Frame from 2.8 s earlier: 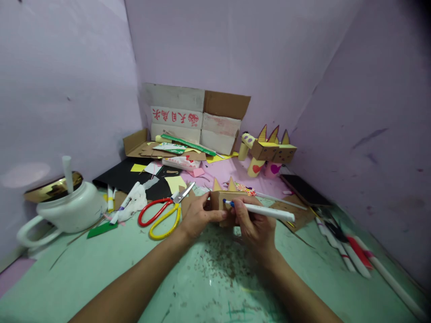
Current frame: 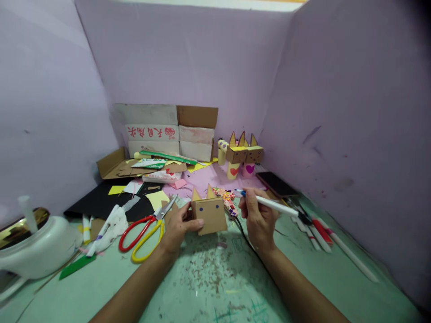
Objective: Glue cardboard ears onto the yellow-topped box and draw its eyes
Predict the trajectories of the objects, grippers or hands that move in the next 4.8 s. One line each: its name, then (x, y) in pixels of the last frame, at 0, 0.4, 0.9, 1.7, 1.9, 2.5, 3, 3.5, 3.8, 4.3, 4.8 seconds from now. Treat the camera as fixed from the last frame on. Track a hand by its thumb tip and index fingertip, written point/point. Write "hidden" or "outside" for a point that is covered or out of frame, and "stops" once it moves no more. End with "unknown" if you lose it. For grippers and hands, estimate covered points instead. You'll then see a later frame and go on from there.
yellow-topped cardboard box with ears: (210, 215) (203, 211) (198, 211) (205, 211) (206, 210) (209, 220) stops
white marker with blue band: (268, 203) (263, 201) (234, 213) (281, 230) (258, 228) (283, 244) (282, 241) (280, 239) (302, 240) (273, 238) (264, 246)
left hand: (204, 221)/(201, 202) (195, 219)/(191, 194) (196, 219)/(195, 197) (204, 216)/(195, 199) (208, 215)/(193, 195) (214, 234)/(188, 201) (147, 195)/(149, 192) (157, 209)/(159, 214) (159, 205)/(162, 207) (228, 262)/(241, 261) (230, 257)/(239, 258)
right hand: (248, 191)/(243, 192) (248, 188)/(250, 180) (220, 215)/(219, 197) (273, 222)/(266, 208) (268, 228)/(257, 213) (278, 233)/(274, 225) unknown

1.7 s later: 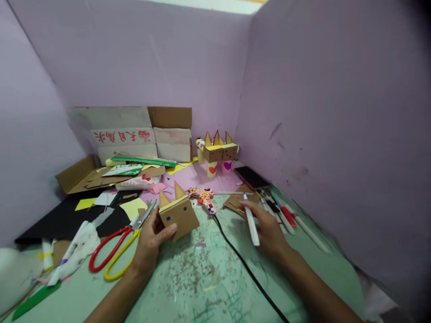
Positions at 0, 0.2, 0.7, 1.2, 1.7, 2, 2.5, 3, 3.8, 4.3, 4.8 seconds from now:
yellow-topped cardboard box with ears: (179, 217) (180, 216) (185, 224) stops
white marker with blue band: (251, 223) (232, 224) (253, 236) (252, 234) (251, 232) (266, 231) (240, 234) (233, 243) (289, 251) (278, 228) hidden
white marker cap: hidden hidden hidden hidden hidden hidden (200, 262) (200, 259) (257, 219) (260, 206) hidden
left hand: (176, 222)/(170, 205) (181, 221)/(168, 201) (189, 238)/(163, 208) (115, 209)/(118, 205) (132, 220)/(135, 225) (133, 217)/(137, 217) (199, 266)/(211, 262) (201, 261)/(211, 259) (156, 239)/(150, 231) (170, 244)/(157, 206) (183, 237)/(165, 208)
right hand: (245, 217)/(238, 205) (241, 223)/(231, 210) (250, 226)/(246, 219) unknown

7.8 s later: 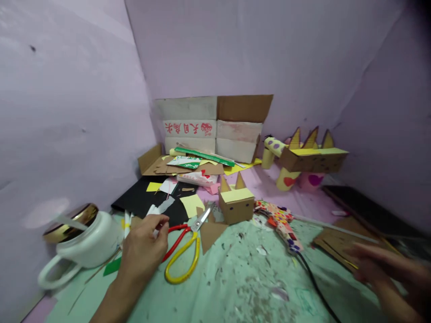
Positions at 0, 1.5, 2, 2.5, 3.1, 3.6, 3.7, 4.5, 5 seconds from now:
thin white tape roll: hidden hidden (341, 132) (358, 185) (258, 261) (271, 262) (276, 265) (265, 257) (259, 266)

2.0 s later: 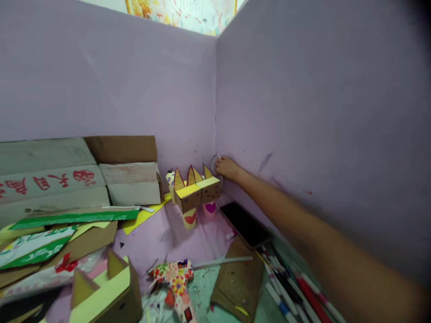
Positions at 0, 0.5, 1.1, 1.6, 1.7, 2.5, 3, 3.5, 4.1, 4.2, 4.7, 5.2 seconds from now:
thin white tape roll: (217, 164) (178, 283) hidden outside outside outside outside outside outside outside outside outside
right hand: (215, 174)/(212, 168) (201, 308)/(197, 294) unknown

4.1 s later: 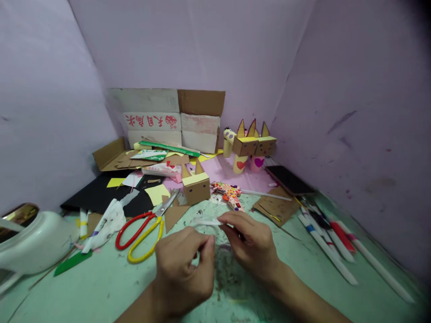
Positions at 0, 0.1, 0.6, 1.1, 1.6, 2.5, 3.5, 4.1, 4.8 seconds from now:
thin white tape roll: (208, 223) (206, 223) (207, 219) (200, 218) (199, 216) (201, 216) (214, 219) (270, 200) hidden
left hand: (209, 238)/(216, 244) (207, 236)/(213, 233) (208, 227)/(216, 232) (210, 229)/(218, 237) (210, 230)/(218, 236) (206, 235)/(216, 246) (211, 220)/(208, 239) (212, 221)/(209, 217) unknown
right hand: (225, 225)/(216, 222) (223, 226)/(215, 225) (223, 230)/(215, 221) (220, 235)/(212, 227) (218, 232)/(214, 225) (219, 238)/(217, 243) (229, 219)/(228, 219) (275, 187)/(278, 175) (278, 135)/(283, 129)

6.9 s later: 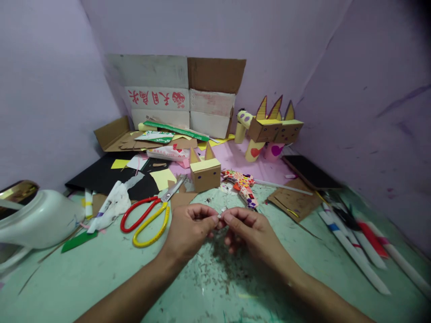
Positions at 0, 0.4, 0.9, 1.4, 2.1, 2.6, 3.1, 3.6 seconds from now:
small piece of white tape: (220, 216) (219, 218) (223, 221) (224, 221) (224, 217) (222, 222) stops
left hand: (223, 219)/(221, 221) (218, 218)/(217, 222) (221, 221)/(223, 226) (222, 219)/(218, 225) (222, 221)/(218, 227) (222, 224)/(223, 232) (219, 226)/(227, 239) (220, 224)/(227, 234)
right hand: (221, 214)/(220, 224) (223, 218)/(220, 215) (224, 222)/(223, 227) (231, 223)/(225, 226) (231, 222)/(223, 217) (228, 226)/(220, 226) stops

